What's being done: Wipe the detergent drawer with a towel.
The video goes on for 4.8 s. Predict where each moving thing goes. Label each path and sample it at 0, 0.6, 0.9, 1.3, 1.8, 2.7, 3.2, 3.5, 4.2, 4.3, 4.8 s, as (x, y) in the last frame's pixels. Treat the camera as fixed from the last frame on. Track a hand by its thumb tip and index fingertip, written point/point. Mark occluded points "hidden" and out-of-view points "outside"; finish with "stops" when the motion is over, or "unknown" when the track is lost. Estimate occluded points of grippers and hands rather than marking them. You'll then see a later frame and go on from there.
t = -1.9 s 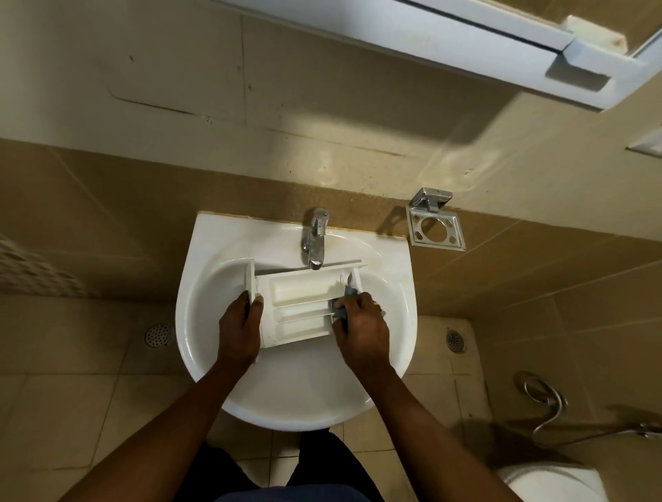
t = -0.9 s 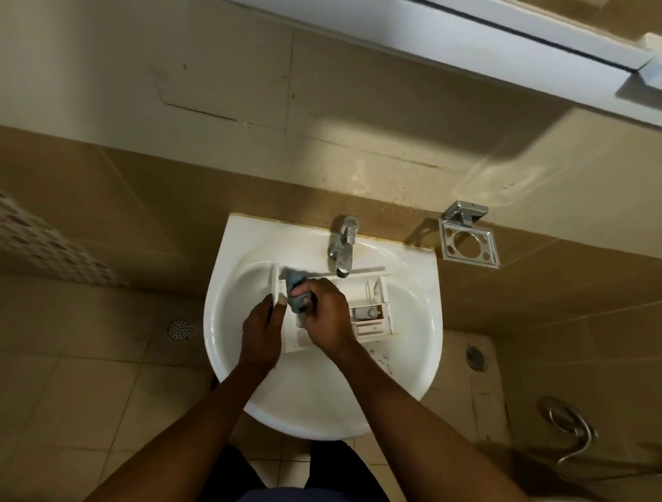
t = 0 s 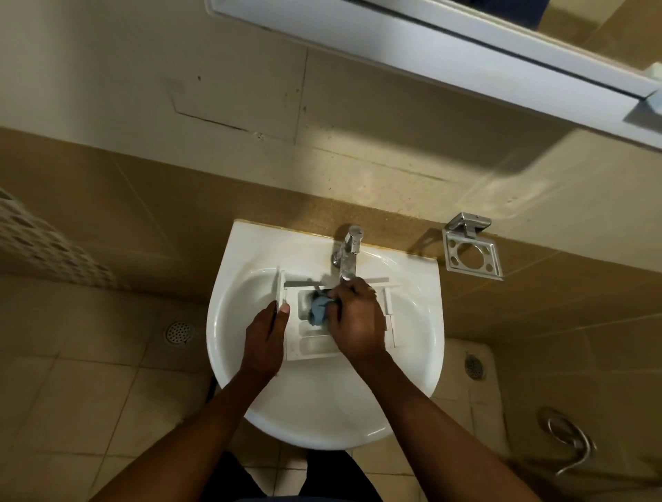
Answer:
white detergent drawer: (321, 326) (329, 322) (340, 327) (334, 340) (319, 352) (345, 338) (325, 330) (323, 330) (315, 330) (315, 332) (313, 337)
blue towel: (322, 307) (350, 299) (370, 314) (392, 326) (329, 328) (326, 370) (355, 351) (385, 307) (347, 320) (333, 321) (350, 330)
left hand: (285, 306)/(296, 311) (286, 307)/(297, 310) (292, 311)/(301, 314) (301, 353)/(294, 326) (290, 338)/(292, 325) (285, 321)/(303, 349) (281, 322)/(296, 317) (273, 331)/(284, 317) (274, 320)/(279, 307) (279, 314)/(283, 305) (273, 322)/(283, 328)
right hand: (335, 302)/(333, 297) (365, 324)/(354, 293) (388, 321)/(390, 310) (431, 303)/(421, 315) (320, 336)/(322, 319) (341, 366)/(316, 360) (351, 358)/(347, 334) (392, 328)/(387, 303) (355, 334)/(351, 313) (335, 333)/(330, 311) (356, 350)/(353, 335)

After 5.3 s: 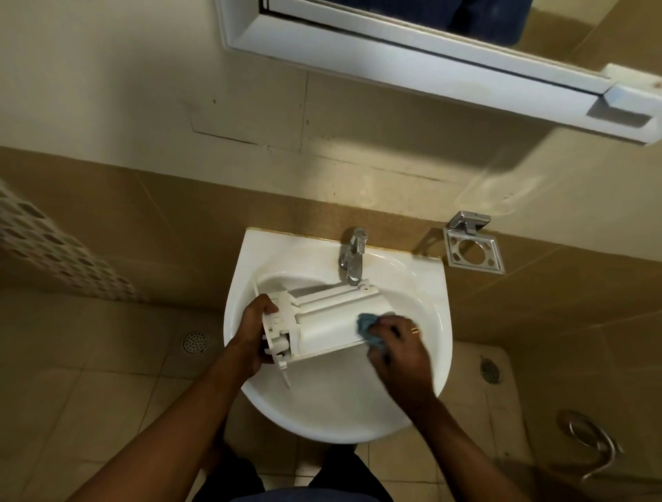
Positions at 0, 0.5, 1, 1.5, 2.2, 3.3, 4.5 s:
white detergent drawer: (321, 325) (349, 344) (344, 340) (338, 354) (333, 349) (326, 336) (331, 334)
blue towel: (369, 330) (370, 330) (334, 308) (366, 313) (319, 293) (363, 316) (401, 319)
left hand: (277, 311)/(293, 317) (305, 336)/(316, 314) (302, 333)/(311, 307) (296, 345)/(310, 303) (290, 334)/(308, 294) (274, 330)/(290, 317) (281, 324)/(299, 323)
right hand: (374, 348)/(372, 329) (329, 336)/(323, 319) (325, 332)/(319, 320) (368, 320)/(359, 310) (327, 302)/(316, 290) (387, 328)/(369, 315) (403, 340)/(405, 320)

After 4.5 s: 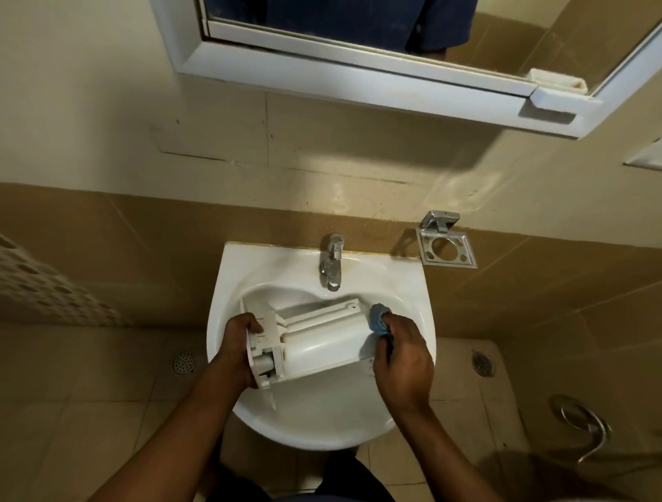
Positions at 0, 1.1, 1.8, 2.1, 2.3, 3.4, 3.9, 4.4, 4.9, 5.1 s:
white detergent drawer: (311, 341) (334, 355) (336, 350) (333, 326) (337, 325) (326, 331) (339, 339) (332, 340) stops
blue towel: (380, 320) (333, 299) (373, 322) (338, 337) (326, 357) (379, 331) (373, 312) (351, 258) (372, 313) (385, 330)
left hand: (260, 335)/(279, 332) (296, 346)/(303, 307) (301, 342)/(307, 293) (268, 280)/(283, 325) (290, 317)/(284, 330) (281, 320)/(270, 326) (302, 324)/(291, 328) (357, 243)/(353, 218) (356, 281)/(350, 260) (356, 290)/(353, 287)
right hand: (383, 340)/(384, 320) (334, 308)/(326, 290) (345, 337)/(344, 302) (336, 349)/(325, 327) (333, 356)/(322, 347) (390, 319)/(385, 307) (385, 299)/(378, 291) (366, 224)/(358, 229) (376, 259)/(384, 259) (413, 265)/(398, 252)

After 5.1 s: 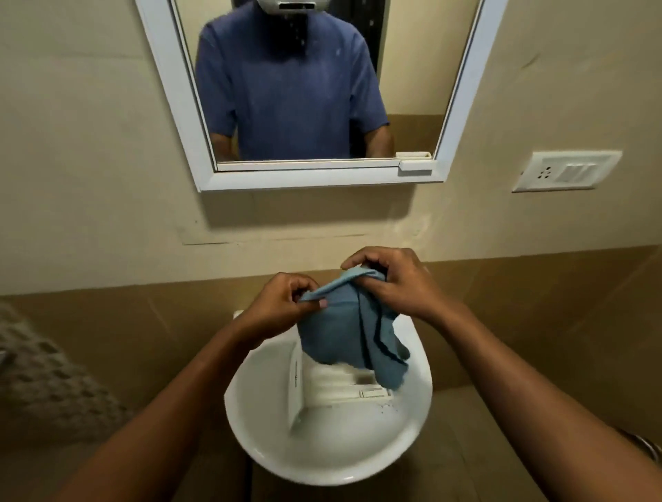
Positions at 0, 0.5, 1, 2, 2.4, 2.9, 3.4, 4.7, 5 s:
blue towel: (352, 326) (360, 316) (362, 329) (335, 347) (341, 336) (346, 345) (359, 351) (354, 364) (377, 357)
left hand: (327, 302)/(324, 301) (317, 279)/(322, 288) (304, 319)/(305, 297) (281, 307)/(283, 289) (297, 331)/(298, 316) (323, 318)/(316, 328) (330, 319)/(325, 294) (336, 360)/(340, 351) (352, 349)/(356, 344)
right hand: (359, 275)/(347, 268) (398, 274)/(407, 293) (407, 304)/(393, 296) (387, 352)/(396, 316) (409, 328)/(405, 311) (387, 312)/(387, 324) (362, 327)/(357, 329) (372, 358)/(374, 359) (404, 357)/(397, 350)

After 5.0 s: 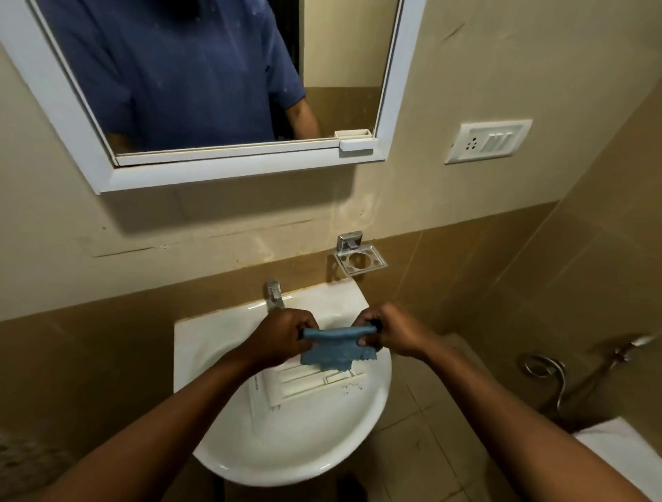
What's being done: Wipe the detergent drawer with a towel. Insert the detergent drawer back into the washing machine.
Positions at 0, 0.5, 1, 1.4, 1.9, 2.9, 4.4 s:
white detergent drawer: (303, 375) (303, 375) (303, 375) (303, 375) (301, 371) (239, 447) hidden
blue towel: (338, 347) (359, 238) (353, 259) (357, 259) (357, 259) (357, 259) hidden
left hand: (312, 344)/(316, 338) (336, 253)/(339, 244) (322, 284)/(334, 269) (251, 325)/(258, 320) (269, 376)/(253, 390) outside unknown
right hand: (365, 342)/(357, 336) (386, 238)/(379, 235) (378, 274)/(367, 260) (367, 304)/(358, 292) (339, 367)/(325, 366) (289, 337)/(285, 347) unknown

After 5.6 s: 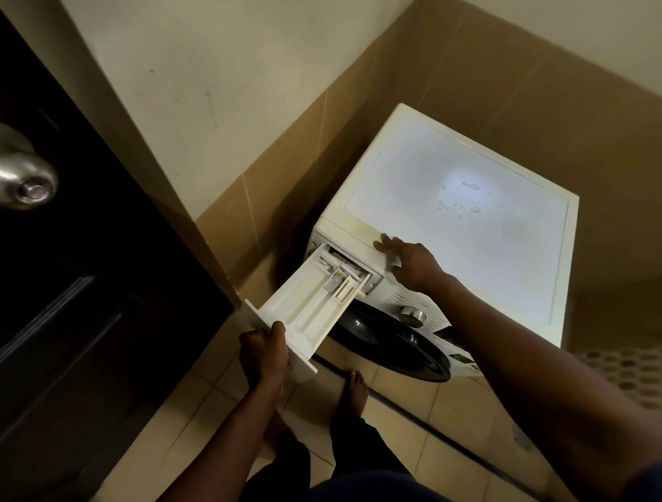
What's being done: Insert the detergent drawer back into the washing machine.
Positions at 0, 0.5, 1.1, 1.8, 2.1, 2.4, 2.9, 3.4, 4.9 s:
white detergent drawer: (311, 302) (313, 304) (314, 302) (321, 296) (325, 288) (329, 287) (328, 288) (343, 268) (335, 282)
left hand: (282, 325)/(274, 336) (286, 328)/(278, 342) (294, 331)/(275, 342) (304, 319)/(293, 331) (299, 305)/(303, 311) (309, 319)/(311, 319) (307, 323)/(308, 309) (334, 271)/(334, 264) (322, 294)/(323, 295)

